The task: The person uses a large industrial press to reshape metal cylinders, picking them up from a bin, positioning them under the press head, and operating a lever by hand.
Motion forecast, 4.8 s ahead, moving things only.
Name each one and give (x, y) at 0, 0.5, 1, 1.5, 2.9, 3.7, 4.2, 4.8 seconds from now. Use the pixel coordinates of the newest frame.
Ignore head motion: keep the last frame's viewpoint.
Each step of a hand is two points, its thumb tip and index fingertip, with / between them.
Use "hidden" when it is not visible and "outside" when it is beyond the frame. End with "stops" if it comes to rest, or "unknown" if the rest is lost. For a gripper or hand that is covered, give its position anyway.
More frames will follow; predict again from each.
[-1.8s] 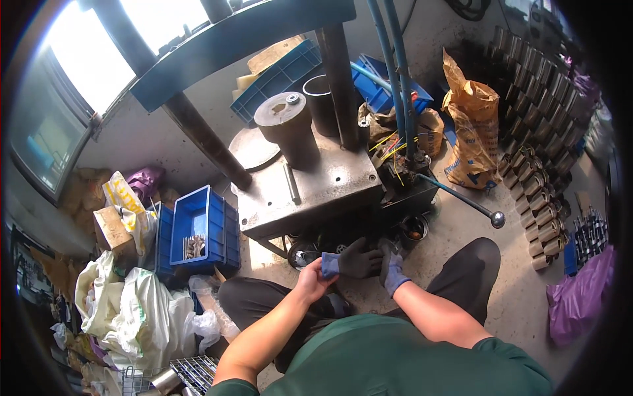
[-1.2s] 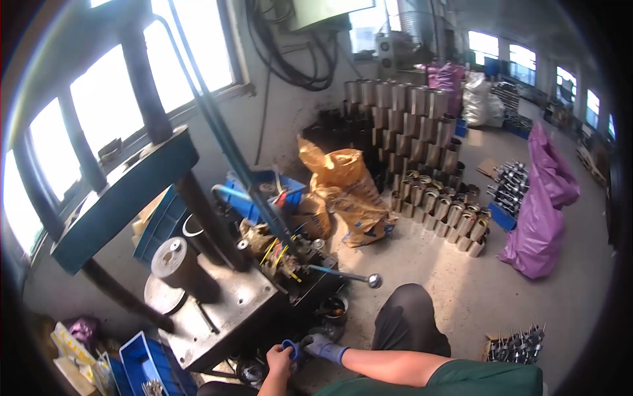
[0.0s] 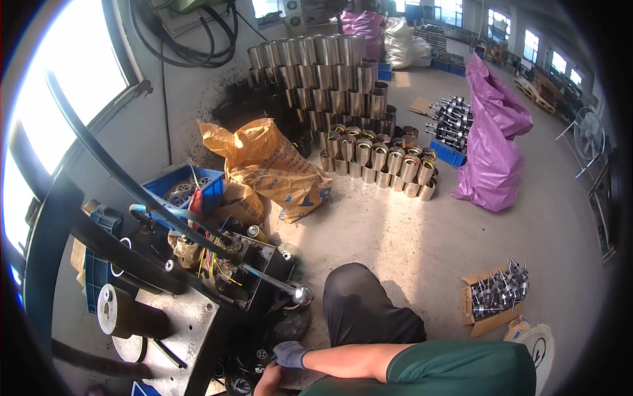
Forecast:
left hand: (283, 363)/(286, 361) (278, 362)/(276, 366) (258, 355)/(253, 355) (248, 355)/(243, 347) (279, 363)/(266, 353) (289, 357)/(285, 346) (299, 339)/(302, 336) (268, 341)/(269, 343)
right hand: (274, 357)/(279, 355) (284, 357)/(287, 355) (276, 361)/(284, 357) (267, 381)/(272, 375) (262, 364)/(262, 358) (277, 369)/(270, 370) (274, 360)/(269, 356) (273, 359)/(265, 351)

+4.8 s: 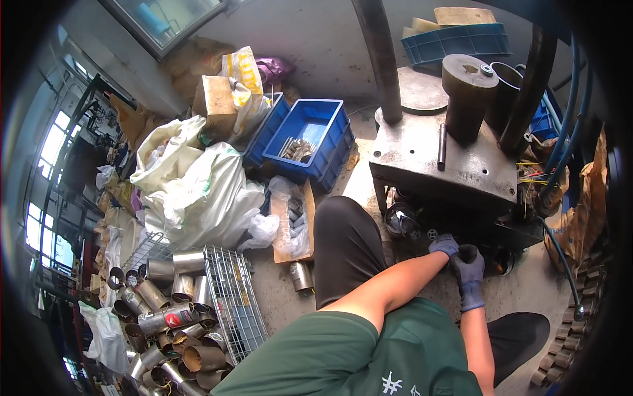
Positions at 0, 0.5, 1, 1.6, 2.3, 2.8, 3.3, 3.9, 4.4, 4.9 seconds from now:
thick round metal die: (469, 80) (469, 80) (469, 80) (469, 80) (482, 81) (480, 87) (463, 230) (448, 237) hidden hidden
left hand: (455, 243)/(450, 243) (458, 236)/(454, 236) (477, 211)/(481, 207) (496, 231)/(496, 221) (490, 102)/(484, 65) (487, 101)/(486, 75) (464, 241)/(459, 215) (454, 244)/(446, 227) (449, 229)/(446, 224) (433, 213)/(427, 210)
right hand: (453, 258)/(460, 249) (471, 252)/(470, 249) (474, 256)/(471, 256) (445, 276)/(448, 279) (450, 260)/(451, 255) (465, 248)/(462, 247) (467, 247)/(468, 248) (473, 256)/(473, 253) (456, 279)/(459, 272) (448, 283)/(447, 283)

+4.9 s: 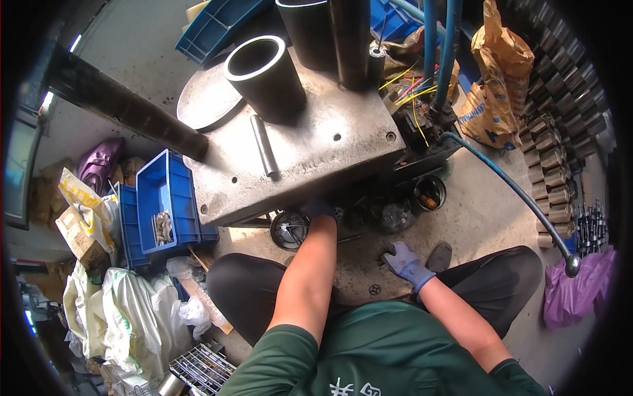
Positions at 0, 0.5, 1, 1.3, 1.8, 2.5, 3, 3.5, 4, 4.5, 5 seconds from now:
clear plastic bag of dark parts: (396, 216) (396, 216) (396, 216) (393, 214) (387, 225) (368, 176) hidden hidden hidden hidden hidden
left hand: (324, 189)/(317, 188) (323, 193)/(319, 189) (278, 218)/(284, 226) (279, 234)/(274, 239) (307, 238)/(305, 234) (298, 223)/(293, 227) (294, 217)/(290, 221) (348, 162)/(340, 155) (356, 171)/(347, 165) (366, 178)/(351, 163) (368, 180)/(360, 161)
right hand: (384, 257)/(382, 255) (371, 253)/(376, 255) (394, 224)/(400, 220) (393, 213)/(400, 200) (395, 212)/(399, 206) (370, 170)/(362, 160) (375, 229)/(372, 218) (409, 281)/(406, 270) (411, 280)/(409, 269) (408, 284)/(408, 270) (408, 284)/(407, 270)

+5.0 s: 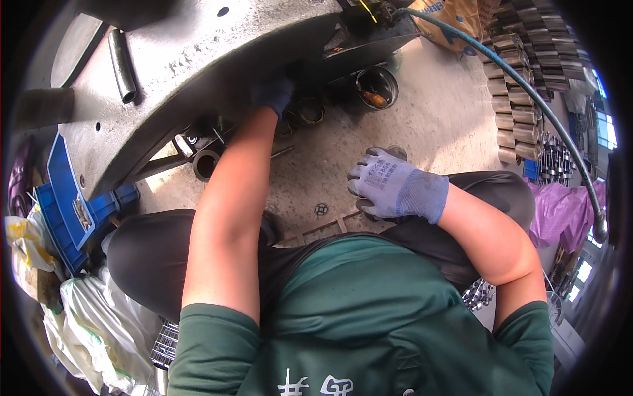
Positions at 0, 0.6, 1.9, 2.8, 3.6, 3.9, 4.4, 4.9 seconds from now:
tall narrow steel sleeve: (206, 164) (206, 164) (206, 164) (206, 164) (206, 164) (206, 164) (206, 164) (214, 154)
left hand: (296, 79)/(284, 58) (253, 73)/(244, 53) (204, 104)/(189, 87) (222, 180)/(229, 157) (218, 159)/(200, 147) (271, 127)/(247, 111) (312, 99)/(306, 95) (226, 151)/(214, 145)
right hand: (364, 207)/(360, 188) (358, 200)/(352, 188) (350, 198)/(349, 182) (332, 179)/(340, 170) (347, 186)/(334, 169) (346, 199)/(341, 185) (352, 185)/(351, 182) (352, 173)/(341, 169)

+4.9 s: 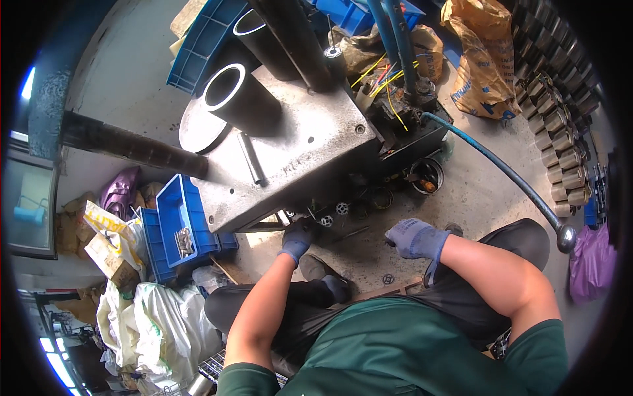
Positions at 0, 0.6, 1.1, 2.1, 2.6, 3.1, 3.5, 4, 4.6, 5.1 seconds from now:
short steel rod: (251, 158) (251, 158) (251, 158) (250, 155) (290, 233) (283, 219) hidden hidden hidden hidden
tall narrow steel sleeve: (305, 228) (300, 233) (306, 250) (209, 148) stops
left hand: (314, 226)/(305, 221) (312, 239)/(304, 232) (307, 251)/(295, 244) (267, 181)/(256, 166) (294, 244)/(291, 241) (294, 220)/(292, 222) (300, 220)/(295, 217) (299, 203)/(294, 198) (290, 204)/(285, 194) (272, 242)/(267, 232)
right hand: (401, 245)/(394, 242) (388, 247)/(373, 245) (380, 232)/(363, 230) (392, 248)/(386, 231) (394, 264)/(388, 248) (402, 265)/(399, 255) (402, 265)/(398, 253) (403, 261)/(399, 255) (400, 267)/(395, 260) (395, 275)/(391, 268)

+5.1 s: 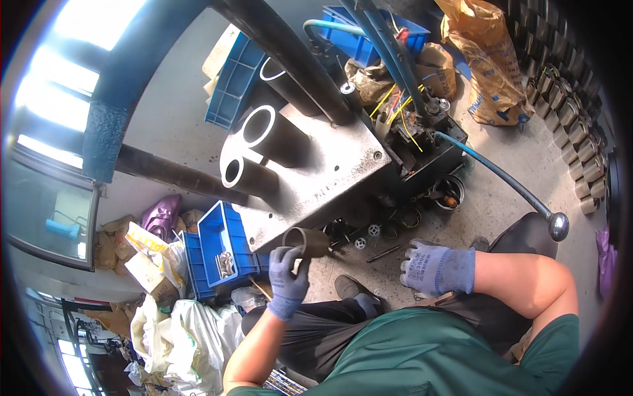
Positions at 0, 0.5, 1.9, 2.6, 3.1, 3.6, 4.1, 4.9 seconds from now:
short steel sleeve: (306, 244) (246, 209) hidden hidden hidden hidden hidden hidden
cardboard box of rotor shafts: hidden hidden (539, 358) (536, 361) (527, 365) (538, 360) (541, 360) (543, 365)
left hand: (307, 257)/(302, 247) (245, 213)/(237, 204) (387, 247)/(392, 238) (374, 248)/(381, 238) (384, 249)/(387, 239) (397, 245)/(401, 237) (388, 246)/(391, 240) (385, 251)/(386, 247)
right hand: (420, 285)/(416, 279) (388, 270)/(380, 261) (529, 348)/(517, 371) (522, 356)/(516, 366) (514, 360)/(509, 371) (525, 368)/(512, 383) (542, 366)/(533, 387) unknown

